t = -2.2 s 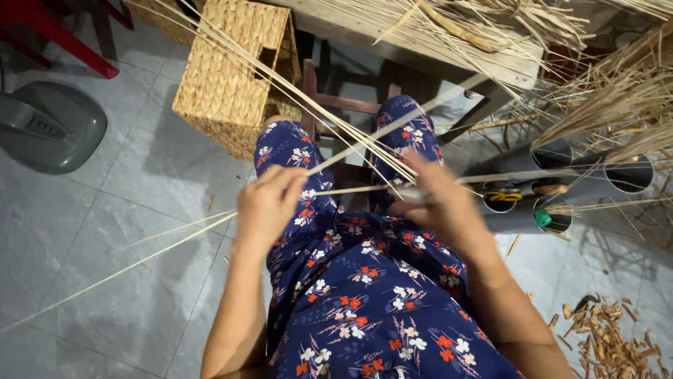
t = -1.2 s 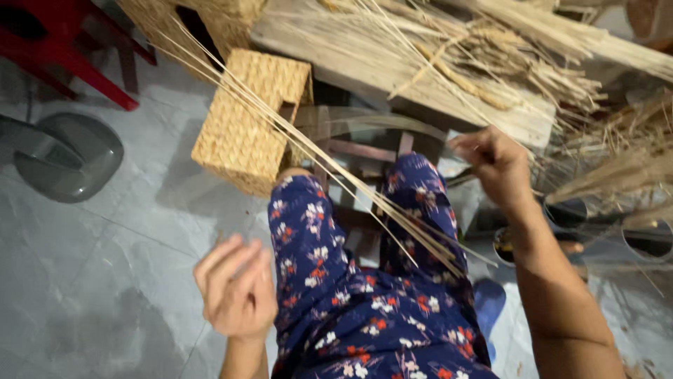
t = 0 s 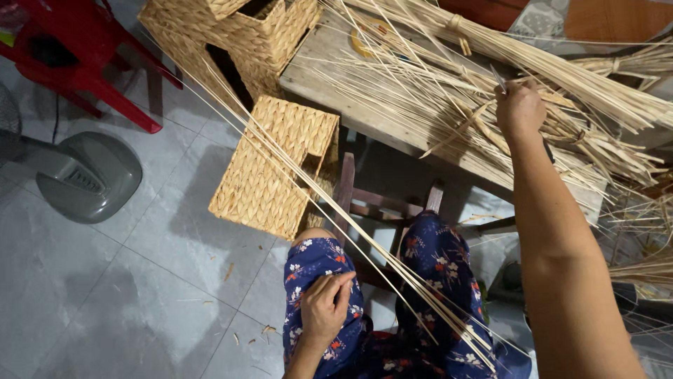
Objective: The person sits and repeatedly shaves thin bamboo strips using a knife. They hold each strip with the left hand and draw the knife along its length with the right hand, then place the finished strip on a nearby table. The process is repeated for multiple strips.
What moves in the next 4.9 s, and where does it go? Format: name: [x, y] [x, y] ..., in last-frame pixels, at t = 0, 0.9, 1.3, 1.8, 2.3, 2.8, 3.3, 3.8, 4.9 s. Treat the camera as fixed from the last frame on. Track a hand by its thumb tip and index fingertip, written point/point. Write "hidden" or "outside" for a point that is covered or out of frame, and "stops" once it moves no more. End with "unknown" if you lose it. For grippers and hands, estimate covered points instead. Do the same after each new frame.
black-handled knife: [523, 114] [496, 310] [419, 310] [421, 323] [470, 365] [440, 344] [433, 319] [439, 351] outside
thin bamboo strip: [310, 200] [310, 200] [330, 219] [335, 252] [268, 240] [289, 313] [281, 356] outside outside
left hand: [349, 280]/[352, 272] [358, 297]/[360, 292] [356, 300]/[358, 294] [362, 294]/[367, 279] [313, 284]/[321, 277] [395, 368]/[396, 351] [369, 362]/[380, 348] outside outside
right hand: [493, 81]/[500, 76] [468, 290]/[457, 282] [403, 318]/[411, 304] [409, 338]/[411, 331] [456, 332]/[450, 327] [427, 336]/[418, 328] [424, 318]/[406, 311] [444, 354]/[418, 323] outside

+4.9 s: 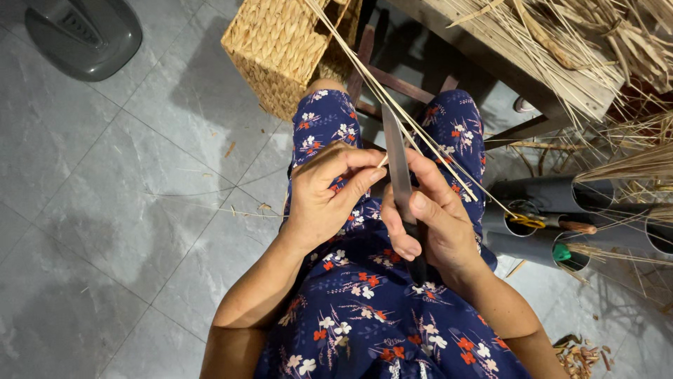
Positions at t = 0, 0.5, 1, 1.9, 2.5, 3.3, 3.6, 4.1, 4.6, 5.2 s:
black-handled knife: [404, 195] [406, 196] [404, 196] [402, 190] [419, 185] [415, 180] [408, 181] [402, 179] stops
thin bamboo strip: [289, 184] [290, 185] [291, 185] [293, 191] [300, 167] [389, 165] [388, 165] [390, 159] [385, 162] [387, 164]
right hand: [419, 195]/[393, 146] [422, 199]/[397, 150] [419, 198]/[396, 151] [416, 197]/[399, 153] [441, 191]/[414, 149] [429, 185]/[406, 157] [425, 184]/[403, 157] [417, 177]/[397, 153] [416, 178]/[396, 158] [413, 181]/[399, 160]

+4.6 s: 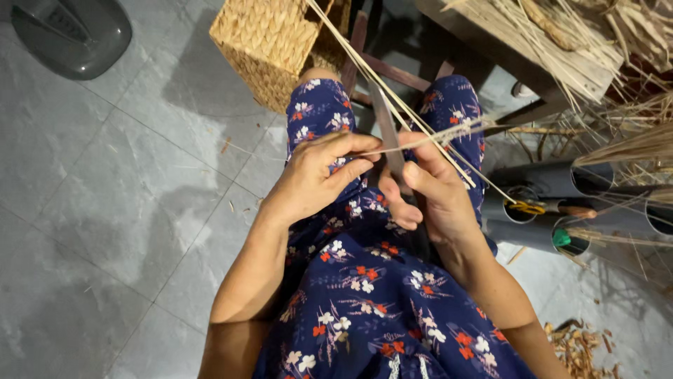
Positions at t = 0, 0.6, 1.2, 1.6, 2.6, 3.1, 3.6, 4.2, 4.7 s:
thin bamboo strip: [379, 152] [381, 153] [383, 152] [386, 148] [390, 152] [394, 151] [400, 148] [400, 143] [400, 143]

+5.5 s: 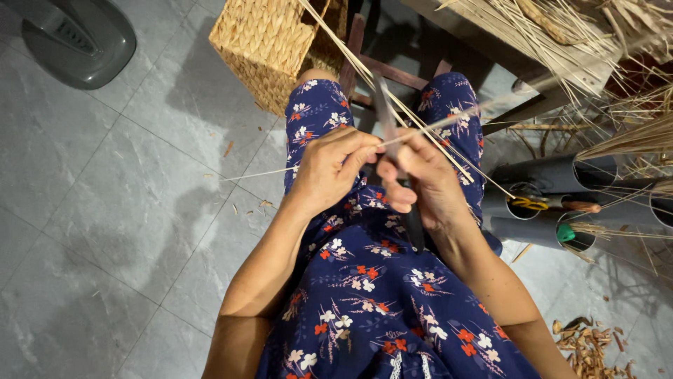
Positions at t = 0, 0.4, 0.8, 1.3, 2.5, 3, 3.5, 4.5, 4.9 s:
thin bamboo strip: [405, 137] [410, 134] [412, 131] [411, 125] stops
right hand: [406, 146]/[387, 140] [415, 149]/[397, 141] [407, 147]/[392, 144] [407, 140]/[390, 140] [395, 138]/[379, 143] [397, 138]/[382, 141] [397, 137]/[383, 142] [405, 133]/[389, 137] [406, 133]/[391, 139]

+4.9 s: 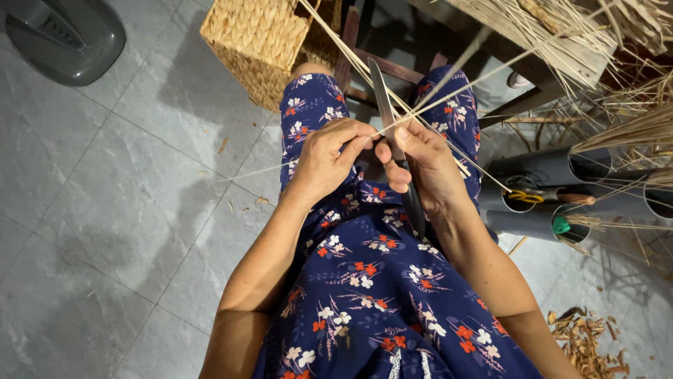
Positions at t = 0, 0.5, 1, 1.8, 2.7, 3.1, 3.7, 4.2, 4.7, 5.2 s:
black-handled knife: [395, 147] [394, 147] [395, 144] [390, 148] [385, 150] stops
right hand: [402, 128]/[387, 134] [403, 125]/[390, 134] [402, 126]/[386, 133] [397, 127]/[383, 135] [391, 130]/[380, 137] [391, 131]/[377, 138] [389, 132]/[375, 140] [390, 132]/[376, 137] [392, 132]/[378, 137] [393, 132]/[382, 138]

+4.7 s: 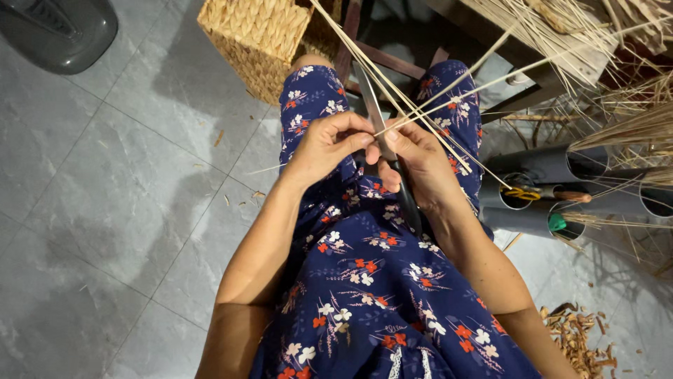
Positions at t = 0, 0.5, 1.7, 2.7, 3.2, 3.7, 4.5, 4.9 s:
thin bamboo strip: [417, 116] [420, 116] [419, 113] [422, 115] [422, 113] [426, 116] [432, 120] [428, 116]
left hand: [368, 138]/[371, 133] [368, 136]/[369, 137] [363, 137]/[365, 135] [361, 141]/[363, 138] [361, 140]/[363, 138] [363, 138]/[364, 138] [356, 123]/[356, 104] [393, 125]/[397, 114]
right hand: [394, 127]/[380, 132] [395, 127]/[383, 133] [394, 125]/[381, 131] [393, 131]/[381, 137] [399, 126]/[388, 134] [393, 130]/[379, 136] [395, 125]/[385, 132] [367, 135]/[364, 133]

